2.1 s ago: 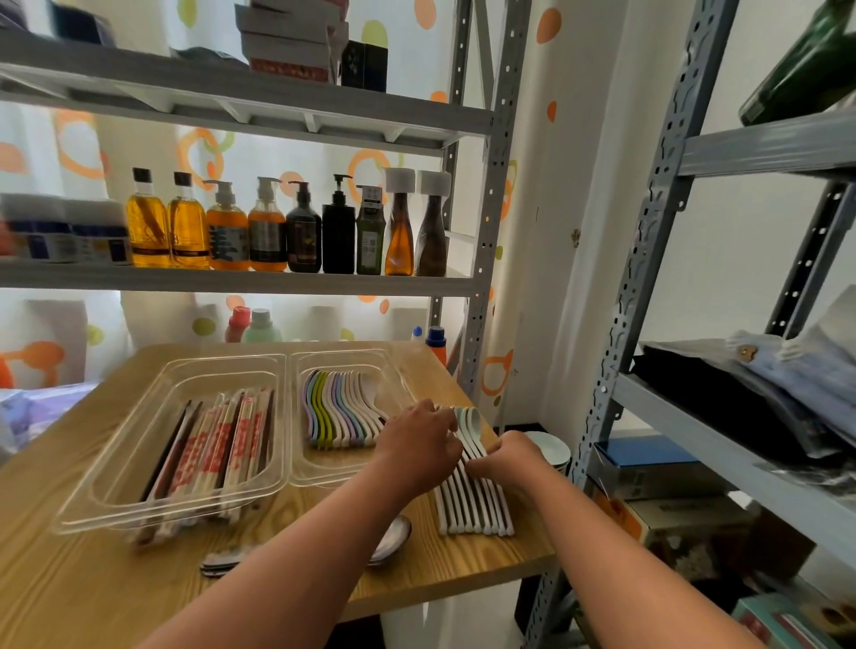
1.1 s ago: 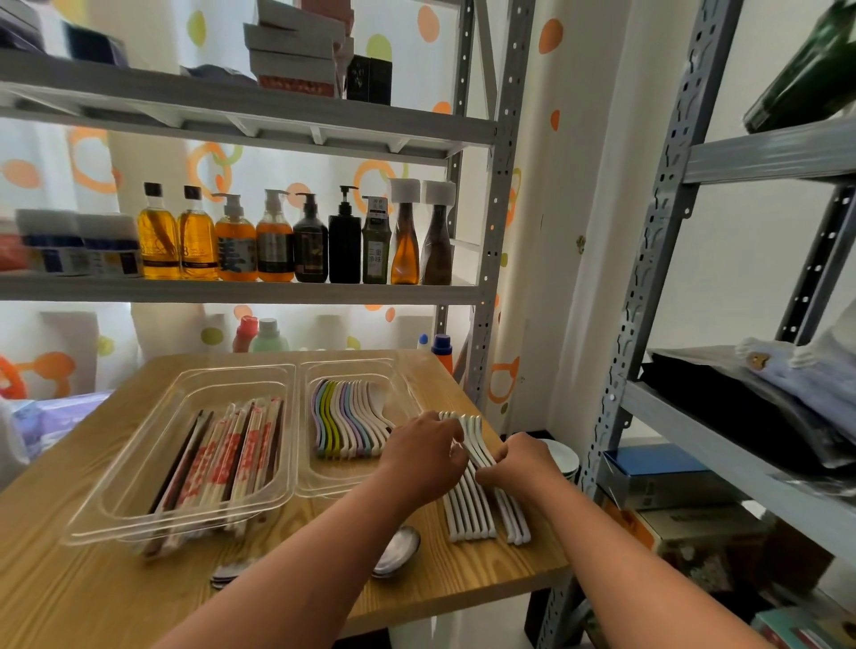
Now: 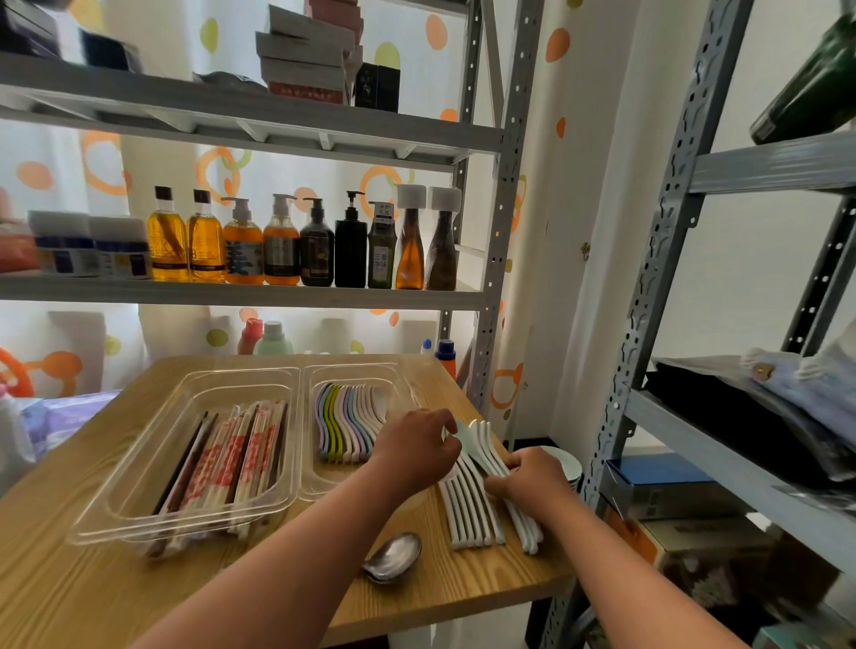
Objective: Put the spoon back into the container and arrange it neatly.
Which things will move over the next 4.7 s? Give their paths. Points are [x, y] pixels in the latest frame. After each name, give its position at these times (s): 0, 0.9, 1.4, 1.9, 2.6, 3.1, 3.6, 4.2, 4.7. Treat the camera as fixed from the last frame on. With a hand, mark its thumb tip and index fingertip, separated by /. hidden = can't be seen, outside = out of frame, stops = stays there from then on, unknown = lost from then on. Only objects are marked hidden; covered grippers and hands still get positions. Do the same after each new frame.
bunch of pale plastic spoons: [507, 487] [411, 421] [333, 435] [325, 440] [323, 439] [320, 437] stops
left hand: [461, 429]/[457, 419] [349, 399]/[344, 391] [312, 410]/[313, 392] [311, 415]/[314, 396] [324, 428]/[314, 397] [322, 427]/[315, 395] [399, 402]/[394, 387] [435, 424]/[432, 412] [434, 432]/[431, 416]
right hand: [482, 481]/[490, 468] [390, 417]/[405, 414] [316, 436]/[330, 429] [323, 441]/[333, 429] [335, 432]/[342, 413] [332, 434]/[333, 429] [409, 394]/[402, 406] [458, 466]/[481, 451] [449, 469]/[477, 449]

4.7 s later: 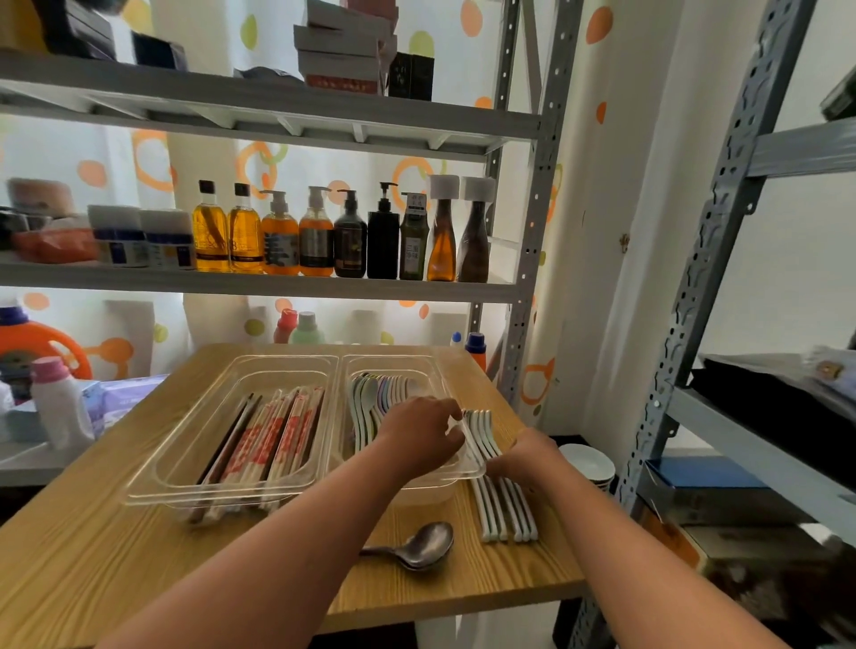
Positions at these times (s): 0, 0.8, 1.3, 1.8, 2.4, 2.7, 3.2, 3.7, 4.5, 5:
bunch of pale plastic spoons: [510, 482] [513, 478] [508, 452] [448, 410] [385, 425] [379, 426] [372, 426] stops
left hand: [466, 423]/[463, 408] [447, 415]/[445, 402] [418, 408]/[415, 396] [369, 406]/[377, 379] [360, 412]/[369, 379] [353, 416]/[369, 383] [353, 411]/[369, 383] [359, 411]/[372, 387] [453, 408]/[450, 398] [457, 415]/[455, 414]
right hand: [480, 461]/[509, 443] [478, 463]/[507, 451] [476, 444]/[508, 430] [424, 404]/[452, 390] [367, 426]/[398, 410] [362, 431]/[389, 426] [386, 431]/[386, 439] [383, 430]/[389, 424] [467, 402]/[466, 407] [458, 490]/[491, 473]

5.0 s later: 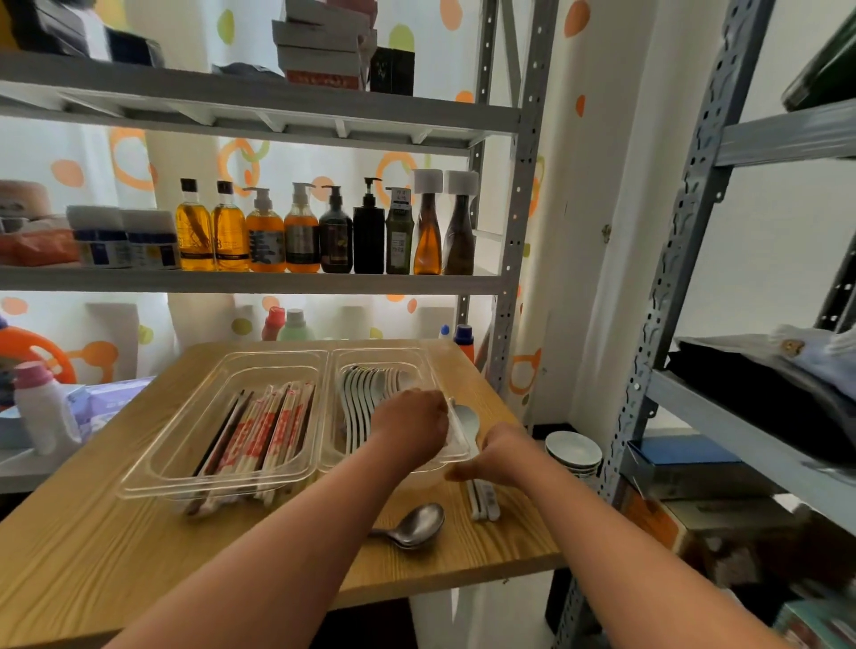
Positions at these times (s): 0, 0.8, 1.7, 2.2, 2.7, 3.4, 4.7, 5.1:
bunch of pale plastic spoons: [472, 462] [478, 456] [459, 389] [399, 406] [398, 415] [398, 413] [381, 415] [381, 415]
left hand: [445, 402]/[443, 402] [429, 408]/[429, 402] [391, 390]/[392, 384] [362, 395]/[367, 381] [376, 411]/[386, 387] [385, 421]/[396, 413] [362, 421]/[359, 417] [362, 536]/[369, 508]
right hand: [448, 473]/[479, 457] [465, 463]/[472, 466] [447, 401]/[450, 403] [388, 412]/[396, 411] [384, 427]/[397, 422] [387, 425]/[401, 421] [382, 404]/[378, 415] [370, 455]/[368, 459]

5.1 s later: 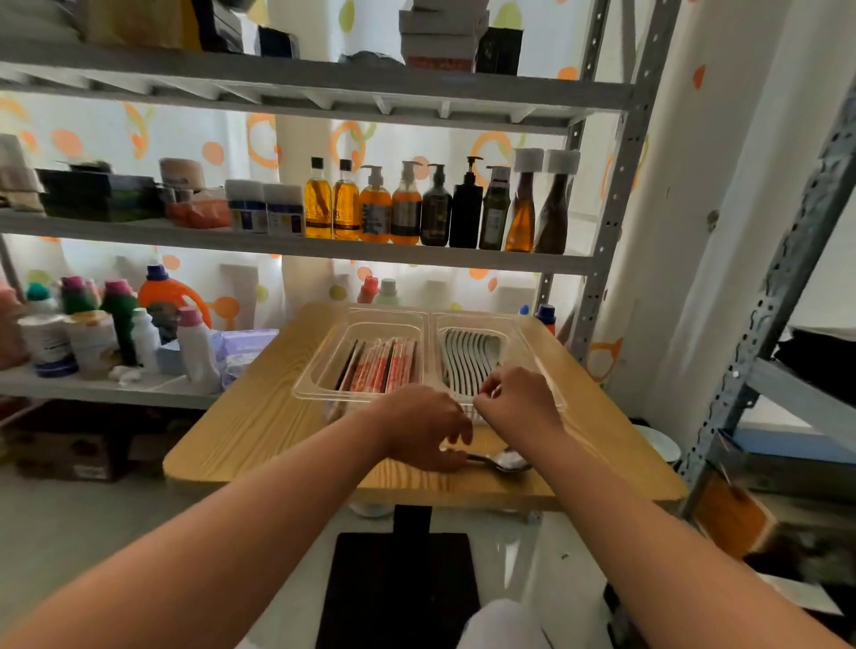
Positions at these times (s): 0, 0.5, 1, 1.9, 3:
stack of metal spoons: [475, 459] [483, 454] [502, 354] [473, 335] [502, 372]
left hand: [473, 452]/[475, 435] [475, 452]/[473, 447] [506, 355]/[500, 366] [490, 326]/[481, 335] [445, 349]/[447, 345]
right hand: [480, 392]/[478, 396] [501, 376]/[498, 375] [510, 331]/[512, 327] [508, 385]/[503, 369] [498, 381]/[498, 379]

